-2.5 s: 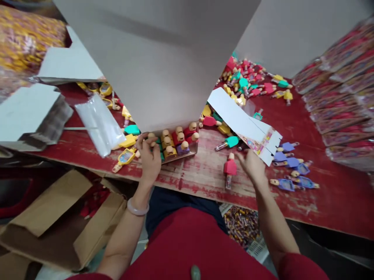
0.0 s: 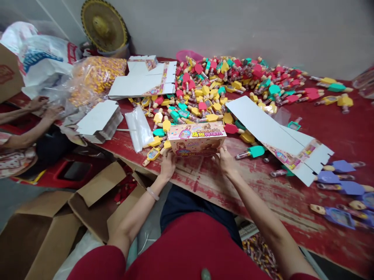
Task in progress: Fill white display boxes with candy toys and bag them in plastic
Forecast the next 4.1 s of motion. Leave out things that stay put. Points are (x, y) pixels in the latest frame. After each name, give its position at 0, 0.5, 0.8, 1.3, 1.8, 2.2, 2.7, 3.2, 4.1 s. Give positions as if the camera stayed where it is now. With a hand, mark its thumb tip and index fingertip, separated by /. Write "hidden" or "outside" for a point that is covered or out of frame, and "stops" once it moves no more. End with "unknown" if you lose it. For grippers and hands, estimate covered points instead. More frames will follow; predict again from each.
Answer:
printed display box filled with toys: (196, 140) (199, 137) (199, 136) (196, 137) (199, 136) (201, 157) (227, 158) stops
clear plastic bag: hidden hidden hidden hidden hidden hidden (135, 126) (130, 129) (200, 129)
left hand: (175, 155)/(175, 153) (175, 153)/(175, 154) (175, 152)/(175, 153) (165, 136)/(164, 131) (193, 126)/(192, 120) (207, 156)/(201, 152) (140, 132)/(138, 133) (134, 100)/(129, 98) (208, 127)/(189, 119)
right hand: (215, 154)/(215, 152) (215, 153)/(215, 151) (215, 153)/(215, 151) (214, 153)/(213, 153) (226, 112)/(227, 101) (202, 123)/(213, 114) (188, 148)/(189, 140) (190, 144)/(190, 139) (204, 138)/(213, 108)

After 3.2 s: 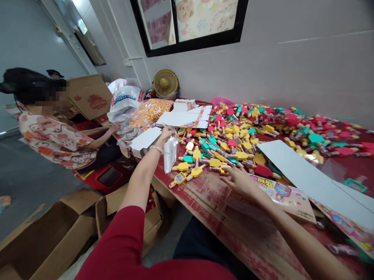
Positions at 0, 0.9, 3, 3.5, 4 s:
printed display box filled with toys: (273, 202) (273, 202) (264, 198) hidden hidden
clear plastic bag: (170, 152) (245, 165) (263, 216) hidden hidden
left hand: (179, 131)/(176, 129) (251, 164)/(234, 156) (241, 167)/(234, 174) unknown
right hand: (222, 177)/(221, 171) (250, 173)/(259, 152) (299, 183)/(300, 194) unknown

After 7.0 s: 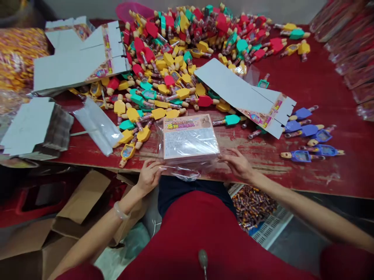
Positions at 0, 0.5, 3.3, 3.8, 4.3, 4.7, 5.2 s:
printed display box filled with toys: (190, 138) (194, 146) hidden hidden hidden hidden hidden
white folding display box: (245, 96) (245, 96) (255, 91) (237, 93) (192, 97) (185, 117) (197, 120)
left hand: (162, 170)/(167, 168) (154, 172)/(160, 173) (264, 122)/(262, 116) unknown
right hand: (225, 162)/(218, 162) (234, 154)/(229, 159) (315, 132)/(310, 132) unknown

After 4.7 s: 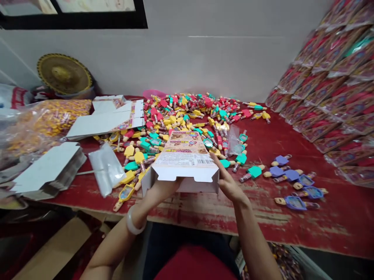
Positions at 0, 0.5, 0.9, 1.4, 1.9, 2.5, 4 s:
white folding display box: (183, 162) (193, 164) (190, 165) (189, 162) (177, 144) (186, 132) (176, 131)
left hand: (180, 173)/(187, 165) (162, 191)/(148, 154) (167, 175)/(162, 154) (175, 167)/(163, 153) (200, 199)/(197, 185) (158, 169)/(161, 166) (183, 196)/(178, 209)
right hand: (214, 179)/(209, 155) (214, 165)/(217, 155) (218, 170)/(214, 154) (208, 166)/(211, 155) (215, 182)/(215, 177) (192, 179)/(196, 171) (198, 177)/(206, 164)

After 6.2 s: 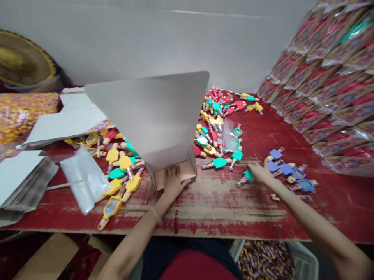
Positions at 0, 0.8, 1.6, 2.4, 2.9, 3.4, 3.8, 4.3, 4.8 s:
white folding display box: (164, 134) (180, 130) (170, 144) (178, 137) (177, 139) (176, 138) (178, 135) (179, 132) (177, 131)
pinkish cardboard insert: (175, 174) (173, 184) (169, 192) stops
green candy toy: (248, 176) (155, 187) (150, 180) (155, 180) (162, 173) hidden hidden hidden hidden
green candy toy: (219, 163) (219, 163) (219, 163) (179, 187) (167, 177) stops
green candy toy: (237, 156) (237, 156) (237, 156) (237, 156) (237, 158) (235, 182) (213, 183) (226, 183) (190, 178)
left hand: (189, 178)/(180, 166) (194, 182)/(193, 176) (154, 155)/(152, 156) (165, 159)/(167, 160) (163, 158)/(164, 159) (168, 161)/(159, 156) (166, 161)/(162, 159) stops
right hand: (254, 171)/(246, 168) (170, 180)/(172, 176) (225, 163)/(223, 157) (185, 187)/(183, 185) (224, 148)/(228, 147) (226, 176)/(231, 166) (212, 184)/(207, 179) (229, 194)/(228, 192) (193, 191)/(193, 180)

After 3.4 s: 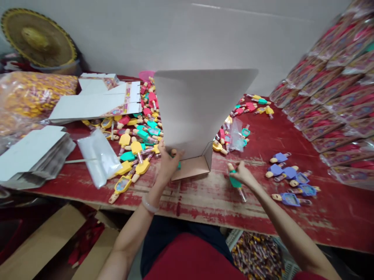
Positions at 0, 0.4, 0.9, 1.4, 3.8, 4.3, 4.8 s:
white folding display box: (190, 126) (194, 122) (196, 119) (194, 119) (168, 123) (152, 128) (165, 120)
green candy toy: (178, 164) (177, 164) (178, 165) (177, 165) hidden (157, 167) (165, 160)
green candy toy: (236, 180) (215, 177) (228, 178) (193, 170) (164, 175) (159, 174) (166, 167)
yellow candy toy: hidden hidden hidden hidden (168, 159) (175, 146) (175, 146)
yellow candy toy: hidden hidden hidden hidden hidden (197, 130) (214, 148)
green candy toy: hidden hidden hidden hidden (205, 141) (205, 141) (232, 174)
left hand: (178, 148)/(170, 143) (176, 148)/(172, 146) (176, 149)/(172, 147) (176, 148)/(172, 148) (159, 155)/(151, 148) (149, 156)/(140, 154) (160, 150)/(152, 147)
right hand: (229, 172)/(235, 163) (215, 176)/(211, 172) (231, 186)/(230, 185) (196, 181)/(197, 171) (166, 161)/(168, 158) (199, 127)/(203, 124) (217, 148)/(215, 144)

